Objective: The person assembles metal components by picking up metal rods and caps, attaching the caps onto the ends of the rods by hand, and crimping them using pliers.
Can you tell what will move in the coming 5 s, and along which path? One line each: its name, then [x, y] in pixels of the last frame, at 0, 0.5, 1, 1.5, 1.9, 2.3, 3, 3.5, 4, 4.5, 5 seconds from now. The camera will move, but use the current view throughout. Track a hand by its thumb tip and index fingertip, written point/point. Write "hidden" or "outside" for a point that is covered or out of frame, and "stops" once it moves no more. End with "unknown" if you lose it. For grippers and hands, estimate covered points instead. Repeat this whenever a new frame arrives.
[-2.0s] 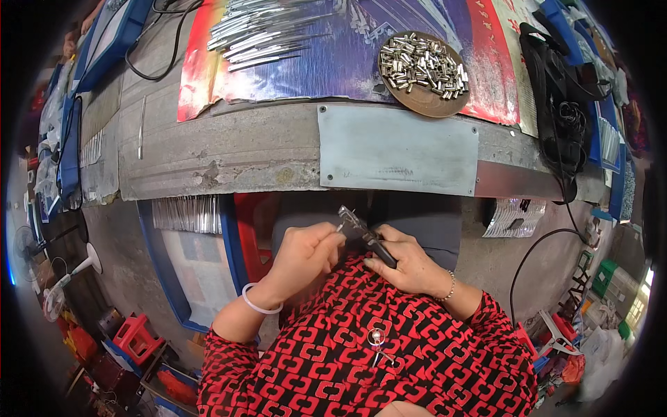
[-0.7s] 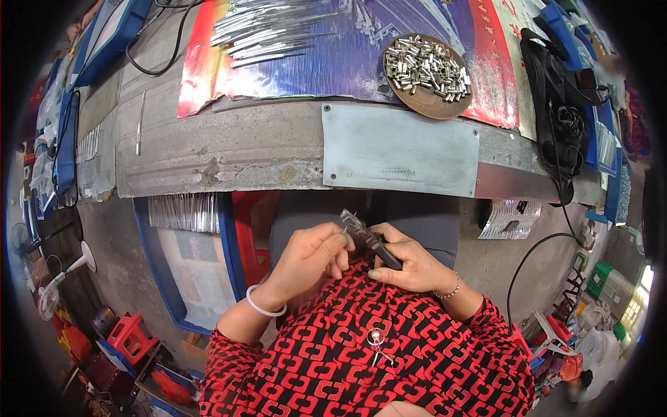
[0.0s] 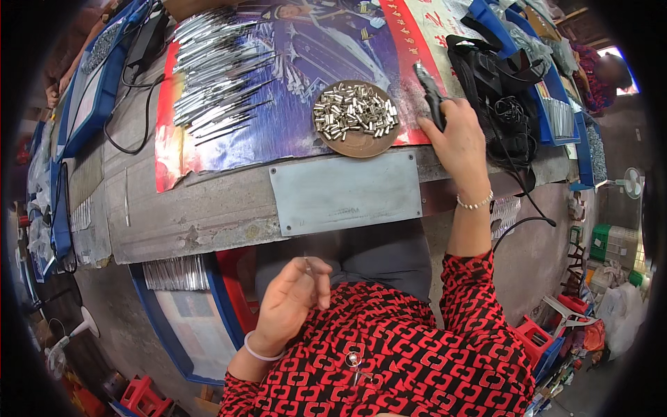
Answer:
slim silver metal rod: [308, 269] [351, 275] [340, 274] [344, 282] [334, 287] [261, 287] [190, 275] hidden hidden hidden hidden
slim silver metal rod: hidden hidden hidden hidden hidden hidden hidden hidden [227, 137] [237, 127] [242, 256]
left hand: [304, 276]/[326, 270] [345, 279]/[364, 285] [341, 277]/[349, 280] [342, 286]/[356, 298] unknown
right hand: [425, 120]/[442, 114] [362, 263]/[351, 254] [341, 264]/[340, 264] [348, 264]/[353, 262] [345, 264]/[342, 263] [364, 233]/[364, 240] [317, 264]/[323, 259] [358, 224]/[364, 219] [351, 237]/[358, 229] [352, 233]/[357, 226] [385, 180]/[388, 173]

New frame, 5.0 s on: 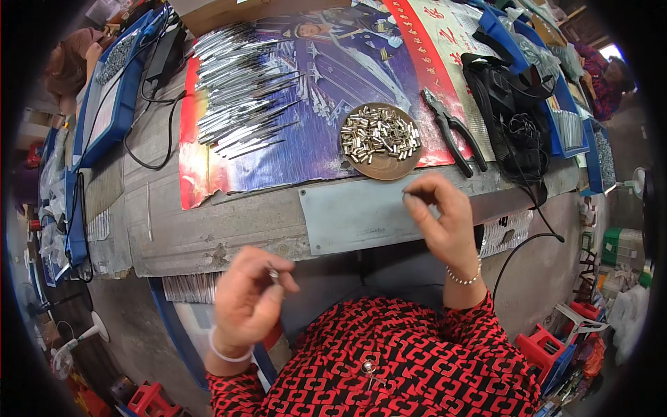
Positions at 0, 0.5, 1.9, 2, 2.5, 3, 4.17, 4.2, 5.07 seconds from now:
slim silver metal rod: [274, 275] [335, 294] [376, 295] [377, 294] [377, 293] [375, 292] [360, 282] [356, 274] [358, 270]
small silver metal cap: hidden hidden [394, 268] [394, 269] [389, 274] [389, 275] [370, 275] [370, 275] hidden
left hand: [277, 283]/[284, 262] [328, 302]/[347, 285] [369, 300]/[383, 296] [370, 297]/[384, 295] [370, 296]/[382, 299] [367, 296]/[381, 296] [362, 287]/[361, 286] [357, 276]/[355, 273] [366, 283]/[366, 285]
right hand: [408, 202]/[410, 195] [383, 159]/[386, 156] [402, 267]/[396, 260] [401, 268]/[394, 261] [397, 275]/[389, 269] [398, 273]/[391, 268] [364, 286]/[374, 281] [359, 275]/[370, 272] [361, 274]/[370, 271]

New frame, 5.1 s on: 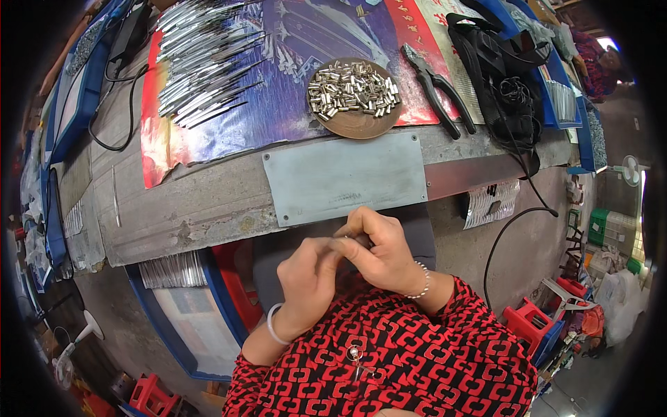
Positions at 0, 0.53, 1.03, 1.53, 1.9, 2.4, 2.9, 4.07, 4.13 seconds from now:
slim silver metal rod: [333, 243] [333, 245] [337, 252] [332, 264] [315, 270] [315, 254] [325, 263] [345, 290] [339, 280]
left hand: [343, 257]/[343, 259] [339, 250]/[337, 246] [343, 257]/[337, 254] [339, 267]/[331, 254] [327, 273]/[320, 263] [324, 256]/[320, 249] [315, 260]/[322, 257] [344, 289]/[359, 306] [345, 288]/[358, 303]
right hand: [337, 247]/[347, 244] [337, 248]/[347, 244] [342, 252]/[348, 244] [327, 280]/[316, 264] [321, 287]/[316, 276] [319, 276]/[313, 263] [320, 283]/[326, 284] [345, 281]/[347, 280] [344, 282]/[346, 279]

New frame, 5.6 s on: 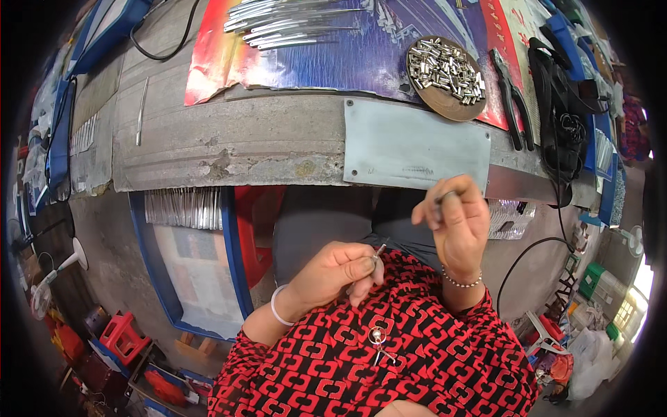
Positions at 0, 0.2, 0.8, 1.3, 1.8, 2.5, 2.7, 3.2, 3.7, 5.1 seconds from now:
slim silver metal rod: [375, 257] [373, 255] [360, 255] [335, 253] [198, 208] hidden hidden hidden hidden hidden
slim silver metal rod: hidden hidden hidden hidden hidden [291, 42] [291, 42] [297, 55] [315, 53] [335, 204]
left hand: [371, 258]/[376, 279] [367, 257]/[373, 281] [355, 256]/[362, 280] [331, 257]/[343, 277] [202, 210]/[198, 205] [186, 202]/[188, 189] [253, 118]/[260, 100] [296, 57]/[294, 49] [292, 67]/[301, 54] [327, 212]/[350, 191]
right hand: [447, 197]/[438, 194] [384, 239]/[384, 234] [369, 239]/[370, 235] [445, 181]/[436, 182] [419, 181]/[412, 182] [440, 173]/[435, 169] [454, 167]/[451, 164] [427, 187]/[432, 179] [420, 183]/[427, 178] [448, 97]/[446, 86]

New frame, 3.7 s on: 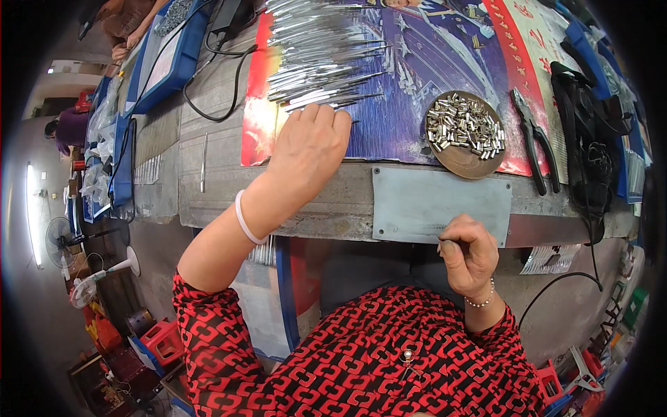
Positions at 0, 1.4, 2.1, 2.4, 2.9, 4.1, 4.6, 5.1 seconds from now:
slim silver metal rod: [349, 122] [359, 264] [383, 264] [391, 268] [405, 276] [412, 280] [406, 279] [404, 286]
small silver metal cap: hidden hidden hidden hidden [461, 232] [432, 252] [414, 265] [412, 275]
left hand: [330, 136]/[337, 124] [353, 269]/[372, 254] [376, 273]/[392, 259] [384, 276]/[401, 263] [401, 287]/[416, 272] [404, 284]/[417, 282] [399, 279]/[408, 279] [400, 287]/[404, 284]
right hand: [440, 243]/[446, 238] [468, 158]/[466, 148] [464, 151]/[472, 146] [467, 158]/[475, 151] [457, 240]/[457, 216] [440, 250]/[435, 232] [419, 265]/[409, 247] [412, 273]/[409, 267]

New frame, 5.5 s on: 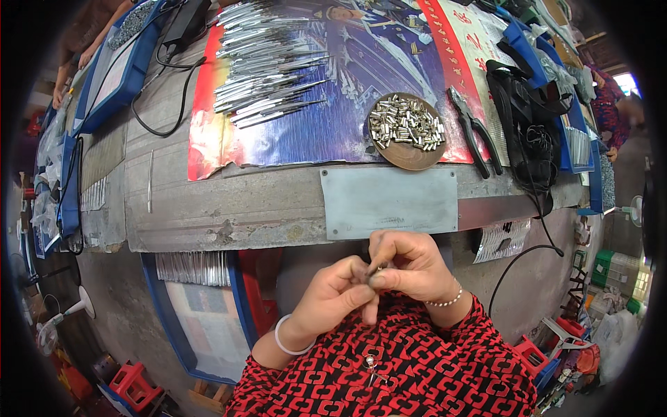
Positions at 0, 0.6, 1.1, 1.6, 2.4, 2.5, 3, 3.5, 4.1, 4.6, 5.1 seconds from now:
slim silver metal rod: [369, 277] [362, 261] [367, 273] [373, 294] [373, 295] [375, 297] [371, 298] [373, 294] [367, 281] stops
left hand: [369, 285]/[366, 283] [368, 276]/[369, 273] [374, 281]/[377, 280] [365, 287]/[384, 294] [369, 296]/[378, 308] [367, 299]/[378, 316] [368, 294]/[375, 309] [370, 300]/[378, 313] [366, 285]/[376, 295] [370, 290]/[379, 301] [366, 290]/[375, 302]
right hand: [372, 276]/[377, 272] [368, 273]/[371, 269] [372, 282]/[374, 277] [382, 282]/[379, 276] [377, 287]/[377, 285] [379, 289]/[377, 287] [380, 290]/[375, 283] [376, 288]/[380, 283] [386, 254]/[374, 256] [380, 264]/[376, 263] [379, 262]/[374, 264]

